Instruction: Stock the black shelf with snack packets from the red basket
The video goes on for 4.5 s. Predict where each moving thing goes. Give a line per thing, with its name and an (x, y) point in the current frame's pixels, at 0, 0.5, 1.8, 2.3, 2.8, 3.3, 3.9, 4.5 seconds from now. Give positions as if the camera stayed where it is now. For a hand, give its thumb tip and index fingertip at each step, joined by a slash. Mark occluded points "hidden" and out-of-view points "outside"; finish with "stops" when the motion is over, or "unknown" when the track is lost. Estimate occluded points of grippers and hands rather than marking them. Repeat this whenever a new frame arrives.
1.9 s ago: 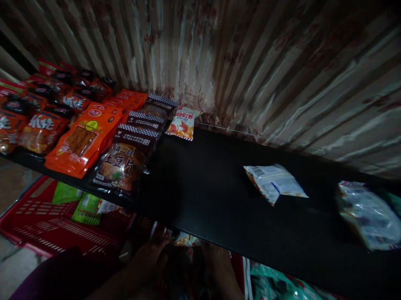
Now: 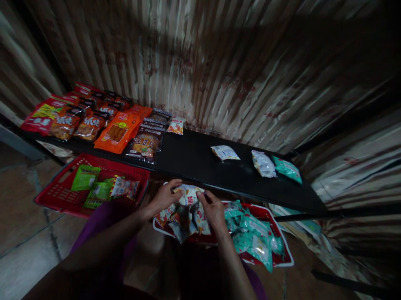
white and orange snack packet with striped edges: (189, 195) (195, 178) (195, 185) (191, 177) (188, 171) (189, 171) (191, 169) (194, 168)
left hand: (184, 189)/(183, 180) (187, 170)/(187, 171) (195, 187)/(194, 184) (192, 176)/(190, 173) (187, 169)/(188, 168) (185, 164)/(189, 167) (184, 164)/(189, 166) (191, 172)/(192, 172)
right hand: (200, 190)/(198, 187) (210, 173)/(207, 171) (201, 171)/(200, 173) (205, 169)/(201, 166) (196, 174)/(195, 165) (196, 173)/(196, 165) (199, 171)/(199, 165) (202, 169)/(202, 165)

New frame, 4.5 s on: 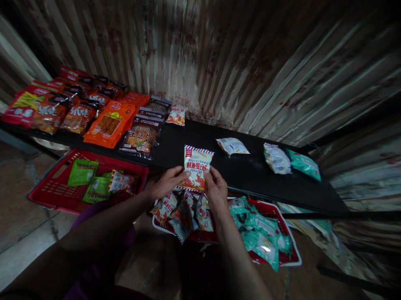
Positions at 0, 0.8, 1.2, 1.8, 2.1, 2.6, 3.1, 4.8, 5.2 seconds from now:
white and orange snack packet with striped edges: (196, 168) (191, 164) (192, 162) (193, 162) (194, 162) (194, 162) (195, 162) (185, 163) (178, 168)
left hand: (192, 174)/(194, 173) (184, 166)/(187, 167) (186, 168)/(188, 164) (187, 172)/(188, 163) (187, 172)/(188, 162) (186, 172)/(188, 163) (187, 170)/(190, 163) (178, 168)/(184, 159) (170, 151)/(173, 155)
right hand: (206, 170)/(205, 164) (200, 172)/(203, 163) (201, 174)/(209, 160) (204, 174)/(204, 162) (204, 175)/(203, 162) (203, 174)/(203, 163) (201, 173)/(209, 160) (187, 179)/(187, 171) (184, 182)/(185, 173)

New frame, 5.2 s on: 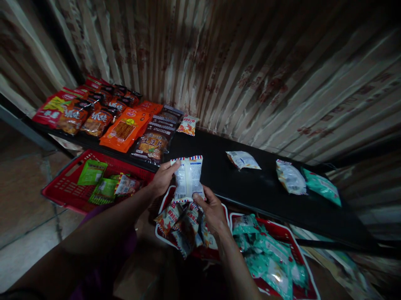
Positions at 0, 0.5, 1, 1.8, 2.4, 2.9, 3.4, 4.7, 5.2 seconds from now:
white and orange snack packet with striped edges: (188, 178) (190, 191) (196, 192) (202, 177) (203, 172) (209, 174) (220, 173) (203, 154) (195, 128)
left hand: (182, 162)/(185, 166) (189, 173)/(190, 177) (192, 174)/(193, 176) (198, 183)/(199, 174) (200, 185)/(200, 172) (198, 181)/(202, 170) (201, 187)/(207, 174) (188, 160)/(190, 155) (186, 146)/(188, 132)
right hand: (194, 194)/(195, 184) (208, 185)/(204, 179) (218, 186)/(212, 180) (207, 194)/(210, 182) (209, 190)/(219, 176) (214, 191)/(218, 176) (215, 187)/(216, 178) (199, 164)/(206, 157) (195, 135)/(204, 129)

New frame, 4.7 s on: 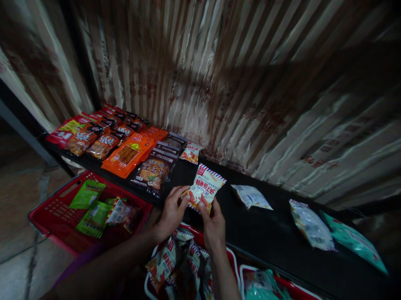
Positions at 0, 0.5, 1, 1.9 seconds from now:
white and orange snack packet with striped edges: (205, 188) (197, 159) (191, 156) (189, 157)
left hand: (188, 195)/(191, 188) (187, 177)/(190, 163) (185, 178)/(189, 164) (184, 180)/(189, 167)
right hand: (201, 201)/(208, 192) (197, 166)/(206, 160) (192, 163)/(199, 158) (190, 167)/(195, 163)

